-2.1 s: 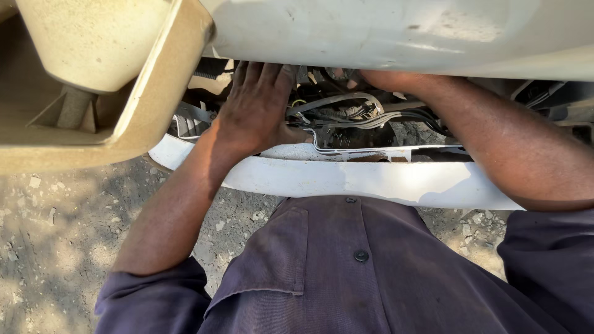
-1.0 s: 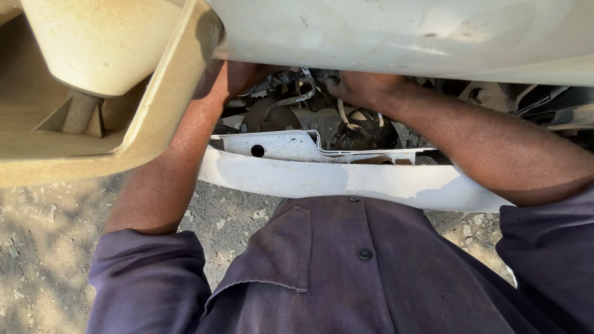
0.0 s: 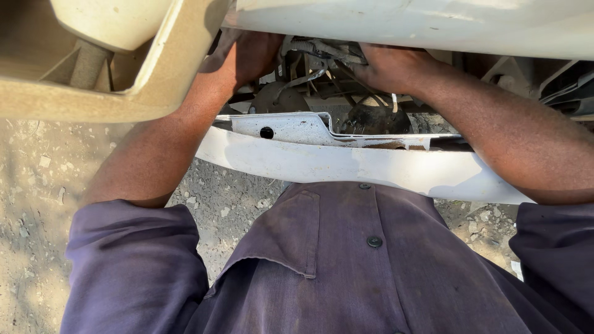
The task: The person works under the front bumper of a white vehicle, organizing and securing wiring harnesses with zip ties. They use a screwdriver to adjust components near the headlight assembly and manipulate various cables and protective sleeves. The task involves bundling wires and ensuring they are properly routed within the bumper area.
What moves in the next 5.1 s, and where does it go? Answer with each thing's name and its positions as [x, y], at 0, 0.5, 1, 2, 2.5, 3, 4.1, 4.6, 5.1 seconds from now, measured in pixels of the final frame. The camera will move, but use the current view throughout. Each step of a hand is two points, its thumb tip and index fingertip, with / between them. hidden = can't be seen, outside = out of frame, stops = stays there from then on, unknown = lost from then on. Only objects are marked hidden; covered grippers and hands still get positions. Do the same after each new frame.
grey wiring harness: [317, 54] [309, 70] [305, 64] [277, 95] [270, 93] [274, 85] [274, 64] [307, 67] [309, 62]
left hand: [269, 36]/[275, 22] [289, 62]/[295, 57] [286, 52]/[286, 49] [256, 85]/[257, 40] [269, 87]/[264, 55] [281, 85]/[277, 67] [269, 73]/[254, 26] [263, 62]/[257, 54] [264, 82]/[272, 61]
right hand: [355, 73]/[359, 25] [333, 89]/[331, 21] [314, 101]/[335, 59] [286, 121]/[300, 98] [280, 114]/[286, 91] [278, 98]/[292, 85] [291, 86]/[307, 59] [301, 45]/[316, 26] [301, 66]/[311, 41]

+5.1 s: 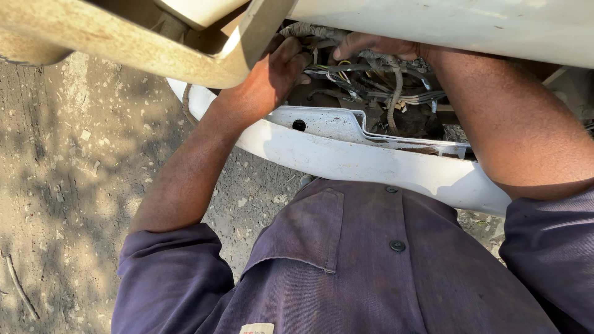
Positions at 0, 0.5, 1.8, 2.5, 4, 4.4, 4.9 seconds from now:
grey wiring harness: [348, 58] [311, 61] [295, 83] [294, 69] [346, 92] [352, 98] [358, 102]
left hand: [302, 73]/[312, 53] [292, 64]/[310, 25] [281, 55]/[284, 32] [245, 61]/[234, 25] [324, 138]/[313, 89] [332, 127]/[306, 96] [331, 126]/[311, 87]
right hand: [340, 61]/[352, 38] [330, 84]/[331, 58] [295, 119]/[304, 84] [301, 84]/[327, 91] [369, 111]/[370, 52] [418, 117]/[398, 87] [409, 144]/[411, 102]

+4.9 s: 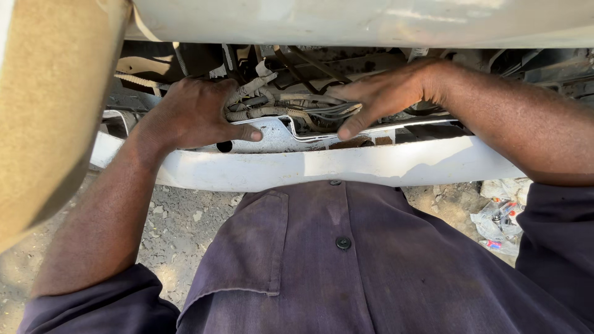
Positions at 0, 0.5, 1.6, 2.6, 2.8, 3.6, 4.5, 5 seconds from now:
grey wiring harness: [283, 102] [270, 102] [276, 95] [271, 94] [270, 95] [271, 96] [244, 91] hidden
left hand: [262, 137]/[228, 95] [259, 142]/[227, 98] [257, 107]/[236, 84] [264, 111]/[231, 109] [263, 134]/[229, 108] [266, 134]/[240, 88] [247, 158]/[223, 119] [189, 250]/[192, 247]
right hand: [344, 136]/[336, 89] [317, 129]/[312, 80] [314, 127]/[313, 90] [316, 127]/[318, 88] [328, 128]/[328, 94] [322, 146]/[330, 107] [248, 122]/[257, 85] unknown

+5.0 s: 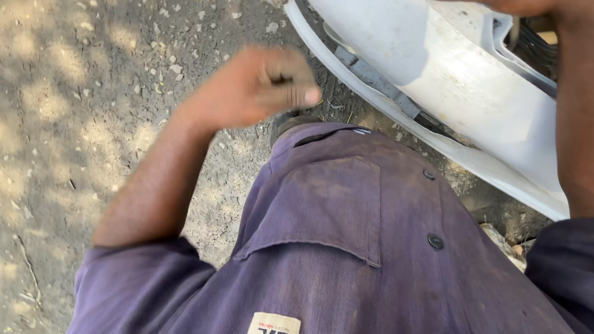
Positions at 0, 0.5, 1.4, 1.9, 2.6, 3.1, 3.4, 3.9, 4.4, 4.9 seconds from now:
white zip tie: hidden hidden [356, 136] [355, 141] [336, 127] [332, 127] [330, 127] [332, 141] [335, 134] [349, 104]
left hand: [313, 87]/[304, 91] [325, 154]/[338, 142] [346, 146]/[349, 141] [350, 146]/[358, 139] [341, 120]/[348, 105] [331, 117]/[337, 117] [331, 115]/[340, 119] [338, 128]/[336, 126] [315, 86]/[313, 70] [323, 47]/[334, 15]

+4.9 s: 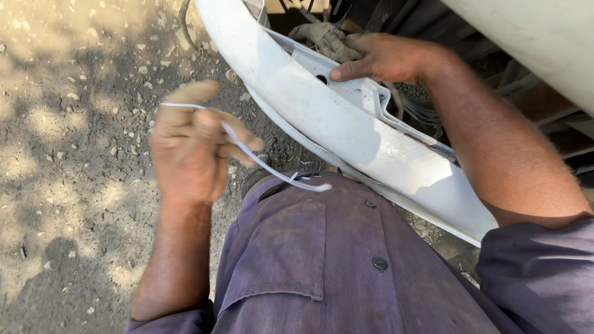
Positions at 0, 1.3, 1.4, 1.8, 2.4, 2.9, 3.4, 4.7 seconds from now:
grey wiring harness: [327, 39] [359, 55] [364, 61] [366, 61] [357, 58] [368, 67] [346, 50] [347, 58]
white zip tie: [251, 155] outside outside [268, 23] [272, 23] [283, 23] hidden hidden
left hand: [223, 113]/[230, 92] [319, 59]/[355, 41] [323, 61]/[342, 54] [332, 61]/[336, 59] [321, 66]/[328, 61] [320, 74]/[328, 54] [297, 90]/[292, 81] [308, 73]/[300, 70]
right hand: [334, 79]/[354, 42] [340, 57]/[325, 59] [341, 54]/[322, 59] [345, 40]/[325, 59] [340, 44]/[328, 64] [338, 37]/[316, 46] [335, 31]/[315, 50] [334, 37]/[313, 52]

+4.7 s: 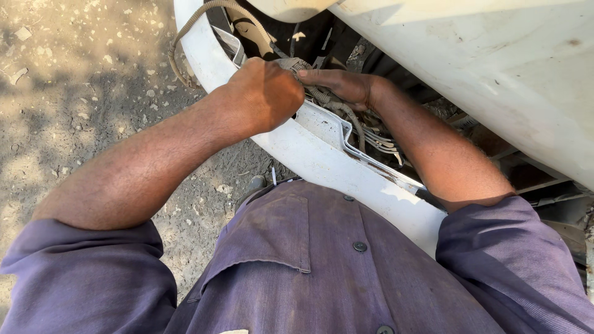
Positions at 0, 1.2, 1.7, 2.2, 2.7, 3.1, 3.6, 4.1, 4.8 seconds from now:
grey wiring harness: [316, 91] [313, 90] [312, 89] [312, 89] [312, 89] [312, 89] [305, 86] stops
left hand: [279, 103]/[273, 101] [314, 68]/[313, 60] [312, 66]/[303, 62] [307, 64]/[308, 61] [308, 66]/[305, 63] [312, 70]/[306, 67] [297, 75]/[297, 70] [294, 63]/[293, 58] [299, 62]/[296, 66]
right hand: [304, 72]/[291, 83] [324, 75]/[317, 70] [318, 75]/[317, 68] [312, 71]/[315, 74] [311, 71]/[316, 74] [328, 73]/[344, 27] [282, 120]/[314, 85] [286, 115]/[311, 78] [286, 112]/[308, 76]

